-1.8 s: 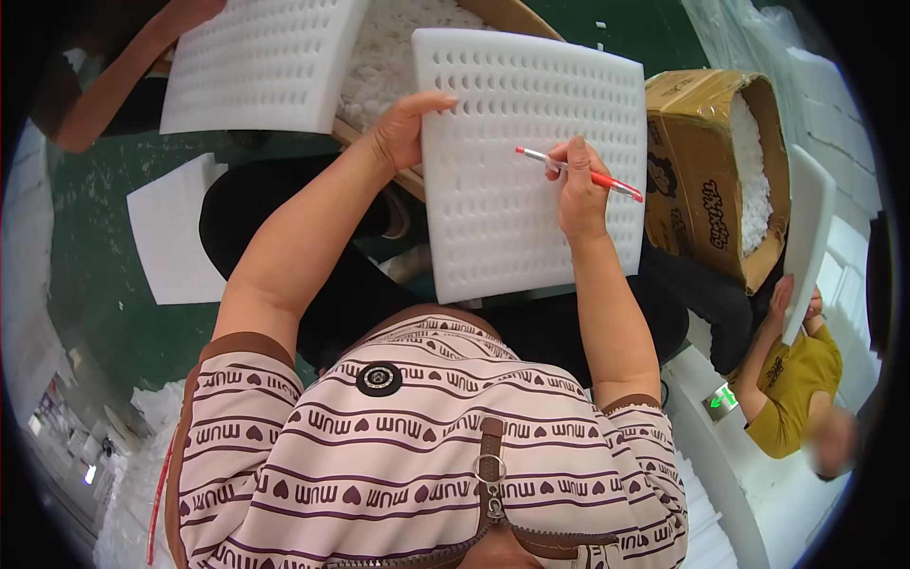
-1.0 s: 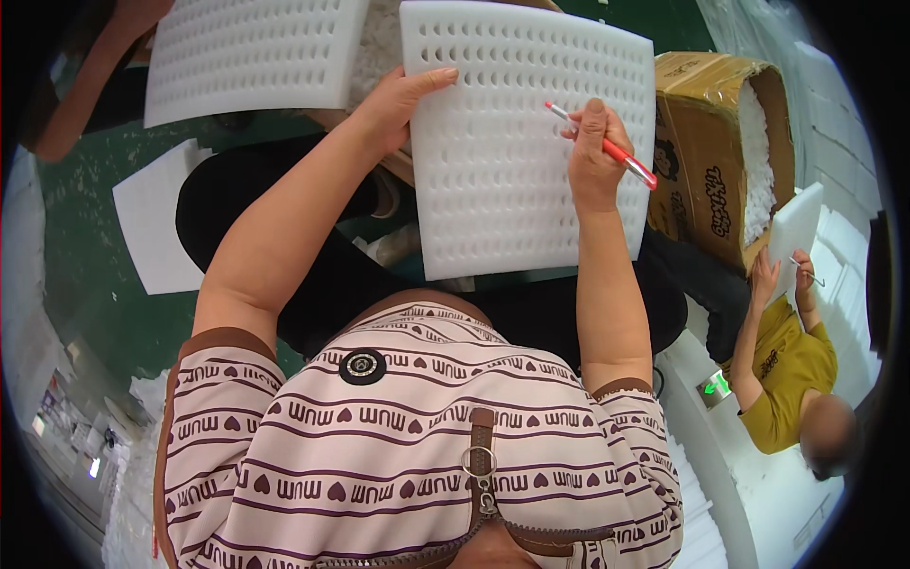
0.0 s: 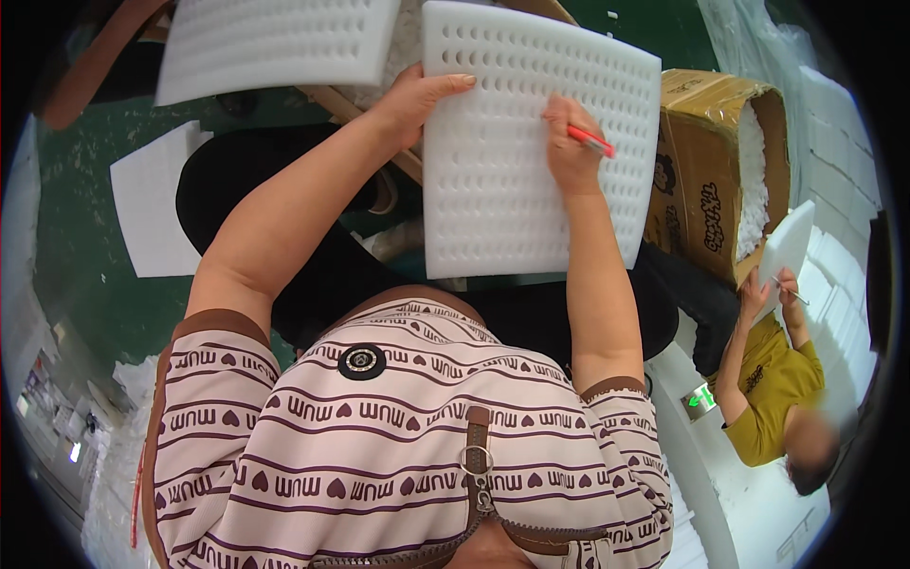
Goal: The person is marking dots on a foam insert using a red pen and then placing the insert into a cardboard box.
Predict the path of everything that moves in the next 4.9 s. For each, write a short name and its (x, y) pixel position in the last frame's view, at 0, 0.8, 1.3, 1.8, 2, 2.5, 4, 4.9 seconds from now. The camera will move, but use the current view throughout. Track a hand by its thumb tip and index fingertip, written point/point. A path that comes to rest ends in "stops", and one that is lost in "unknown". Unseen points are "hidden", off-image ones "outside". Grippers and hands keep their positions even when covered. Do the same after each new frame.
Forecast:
red pen: (580, 135) (575, 136) (544, 136) (535, 122) (558, 134) (538, 129) (614, 156) (620, 146)
left hand: (473, 87)/(471, 77) (476, 84)/(477, 72) (479, 82)/(480, 70) (483, 82)/(483, 72) (480, 78)/(479, 70) (489, 75)/(493, 69) (455, 88)/(464, 89) (467, 108)/(470, 92)
right hand: (555, 104)/(549, 117) (554, 101)/(544, 113) (527, 93)/(522, 110) (522, 92)/(513, 107) (541, 96)/(529, 116) (510, 95)/(503, 110) (624, 126)/(597, 136) (604, 115)/(586, 124)

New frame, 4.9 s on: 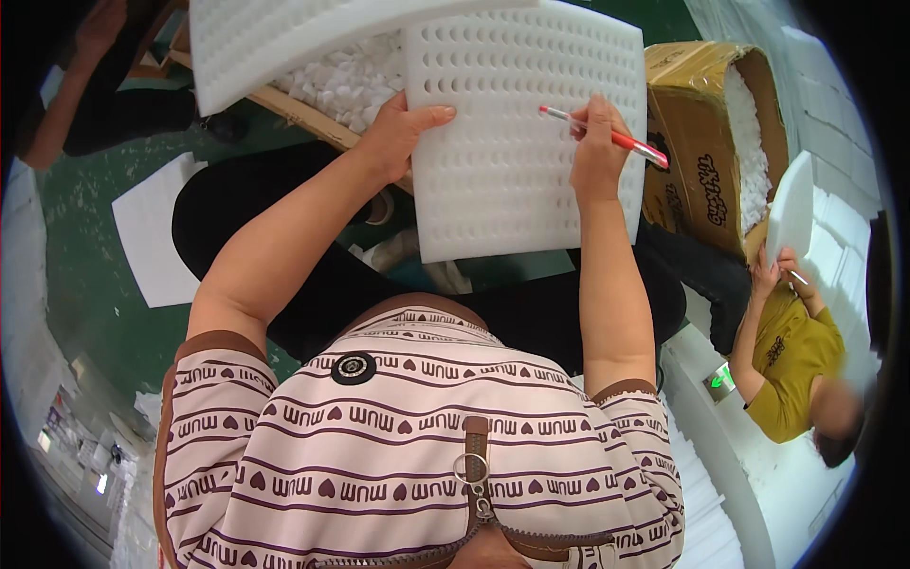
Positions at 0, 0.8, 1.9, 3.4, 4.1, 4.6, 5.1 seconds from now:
white perforated foam insert: (525, 121) (530, 120) (534, 120) (542, 124) (546, 121) (526, 106) (526, 107)
red pen: (604, 134) (576, 131) (566, 139) (544, 148) (525, 156) (627, 140) (592, 150)
left hand: (448, 117)/(450, 101) (462, 125)/(466, 104) (467, 123)/(470, 104) (462, 98)/(481, 106) (465, 99)/(485, 110) (422, 70)/(446, 85) (411, 47)/(462, 60)
right hand: (584, 105)/(568, 117) (541, 100)/(533, 119) (546, 110)/(536, 130) (517, 116)/(508, 138) (496, 122)/(489, 141) (640, 106)/(607, 118) (602, 120)/(572, 131)

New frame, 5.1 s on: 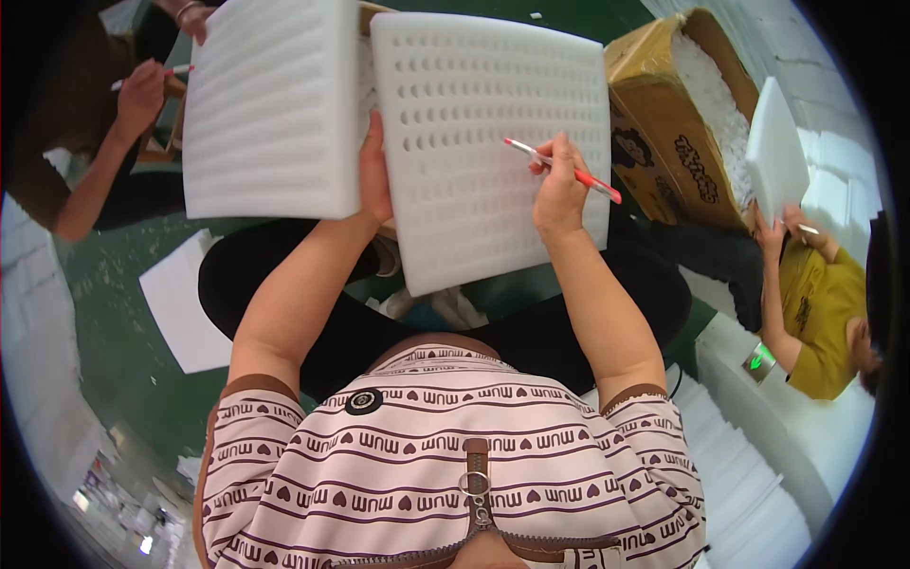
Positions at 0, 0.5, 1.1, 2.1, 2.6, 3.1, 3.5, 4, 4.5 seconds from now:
white perforated foam insert: (495, 144) (484, 168) (500, 168) (503, 165) (503, 166) (505, 159) stops
red pen: (563, 168) (566, 179) (580, 181) (568, 184) (563, 183) (556, 185) (535, 187) (545, 188) (533, 191)
left hand: (379, 114)/(428, 114) (389, 133)/(401, 135) (423, 176)/(425, 163) (432, 169)/(433, 155) (437, 169)/(436, 153) (438, 172)/(439, 155) stops
right hand: (565, 137)/(541, 155) (567, 146)/(542, 165) (568, 146)/(553, 176) (547, 159)/(541, 174) (539, 159)/(532, 172) (522, 167)/(518, 182) (501, 159)/(502, 176) (522, 162)/(517, 180) (506, 165)/(500, 180)

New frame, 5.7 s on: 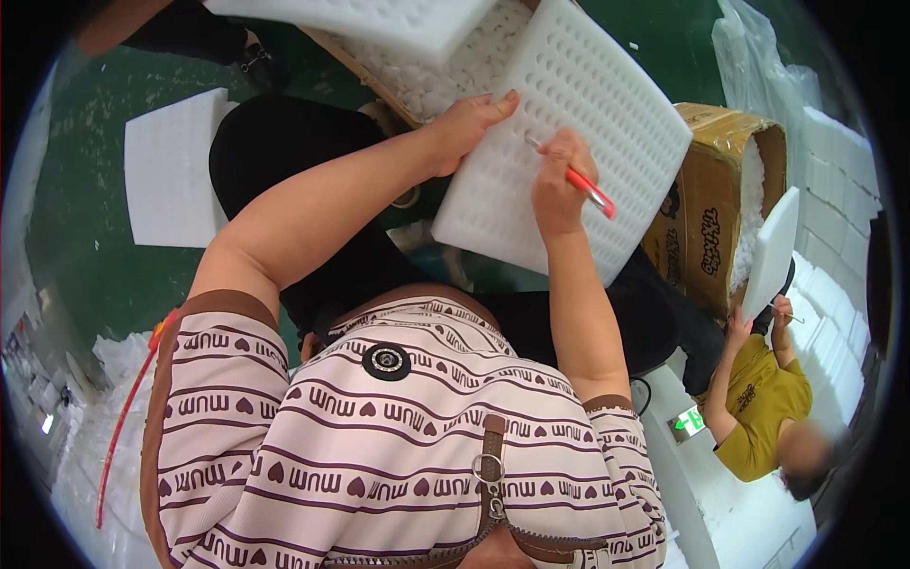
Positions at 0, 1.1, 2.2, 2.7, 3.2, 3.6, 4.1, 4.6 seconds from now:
red pen: (572, 175) (643, 208) (775, 318) (664, 183) (641, 177) (645, 178) (658, 193) (571, 192)
left hand: (516, 98)/(525, 117) (507, 88)/(513, 109) (479, 101)/(491, 105) (479, 113)/(483, 104) (473, 108)/(472, 100) (475, 109)/(472, 97) (491, 134)/(490, 118) (490, 112)/(502, 121)
right hand: (551, 132)/(539, 149) (649, 176)/(620, 184) (780, 297)/(786, 299) (660, 194)/(673, 182) (637, 194)/(643, 189) (635, 186)/(636, 181) (647, 191)/(649, 185) (581, 158)/(540, 166)

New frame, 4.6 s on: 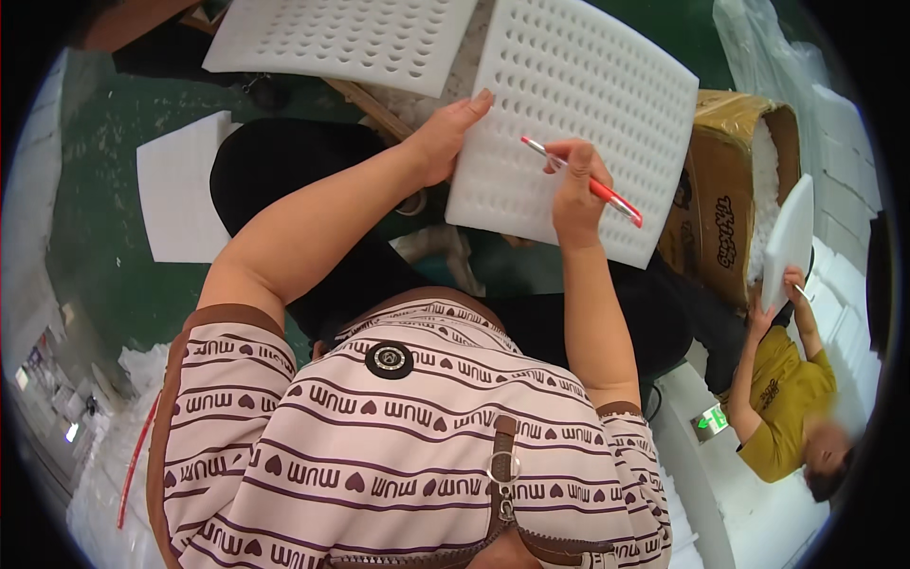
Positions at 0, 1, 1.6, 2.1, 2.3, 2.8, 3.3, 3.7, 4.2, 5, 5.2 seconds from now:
red pen: (582, 179) (555, 164) (581, 172) (595, 177) (586, 175) (594, 176) (628, 194) (670, 212) (589, 191) (614, 192) (601, 190)
left hand: (493, 102)/(508, 111) (500, 105)/(511, 118) (498, 104)/(511, 112) (502, 107)/(513, 109) (511, 121)/(516, 111) (502, 133)/(508, 108) (495, 128)/(499, 110) (486, 123)/(497, 113) (462, 114)/(490, 114) (475, 124)/(490, 128) (495, 132)/(516, 125)
right hand: (589, 143)/(549, 154) (536, 119)/(524, 139) (546, 133)/(537, 143) (568, 133)/(551, 150) (573, 141)/(557, 156) (578, 139)/(558, 152) (631, 163)/(602, 172) (672, 177)/(654, 178) (585, 161)/(562, 170) (590, 161)/(574, 157) (598, 159)/(574, 167)

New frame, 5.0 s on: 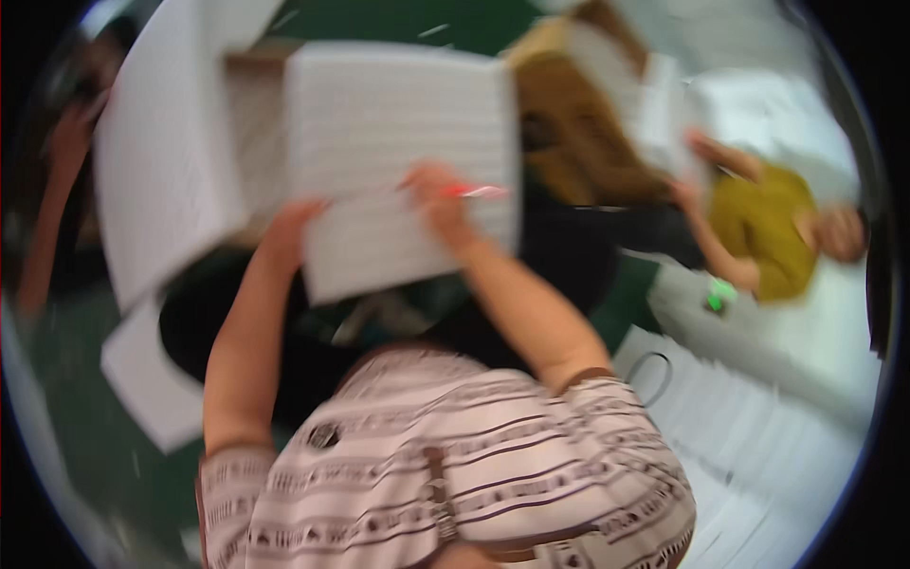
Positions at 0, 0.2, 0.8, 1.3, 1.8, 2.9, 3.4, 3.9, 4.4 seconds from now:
white perforated foam insert: (402, 162) (395, 164) (399, 165) (397, 163) (395, 167) (383, 168) (382, 160) (391, 162) (385, 153)
red pen: (454, 191) (442, 197) (449, 198) (456, 195) (453, 192) (466, 175) (422, 184) (424, 196) (559, 164)
left hand: (322, 214)/(338, 208) (337, 211)/(355, 192) (335, 212)/(348, 193) (332, 209)/(346, 190) (329, 216)/(344, 195) (313, 203)/(316, 186) (319, 204)/(322, 183) (318, 203)/(321, 183) (306, 194)/(310, 174)
right hand: (418, 182)/(405, 187) (422, 175)/(411, 194) (418, 180)/(411, 200) (419, 176)/(414, 193) (423, 172)/(421, 189) (445, 153)/(440, 174) (395, 179)/(409, 187) (412, 180)/(421, 194) (540, 132)/(529, 136)

